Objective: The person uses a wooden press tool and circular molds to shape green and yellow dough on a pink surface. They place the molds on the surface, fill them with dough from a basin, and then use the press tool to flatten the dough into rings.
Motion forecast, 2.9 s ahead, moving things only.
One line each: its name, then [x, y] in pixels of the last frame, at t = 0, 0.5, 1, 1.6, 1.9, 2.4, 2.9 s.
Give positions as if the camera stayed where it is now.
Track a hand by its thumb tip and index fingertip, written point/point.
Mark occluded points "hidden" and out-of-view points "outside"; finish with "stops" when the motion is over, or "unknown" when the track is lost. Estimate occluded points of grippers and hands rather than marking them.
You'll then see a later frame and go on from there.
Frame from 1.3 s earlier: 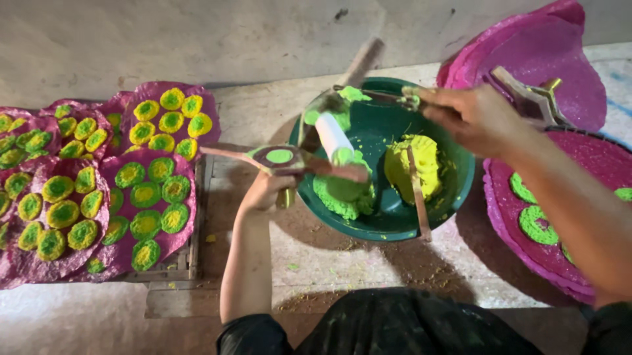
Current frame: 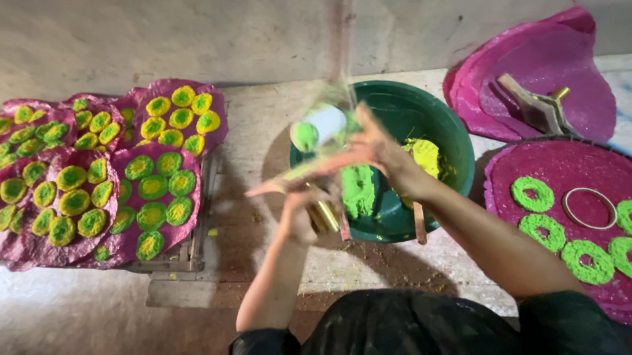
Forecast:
wooden dough press: [318, 163] [412, 248] [552, 256] outside outside outside [625, 211]
thin circular ring mold: [590, 208] [590, 208] [590, 208] [583, 219] [597, 228] stops
left hand: [323, 200]/[337, 173] [415, 264]/[415, 232] [540, 295]/[546, 252] [565, 239]/[569, 231] outside [566, 158]/[581, 156] [535, 166]/[543, 167]
right hand: [368, 145]/[349, 132] [469, 263]/[466, 227] outside/[599, 216] outside outside outside outside

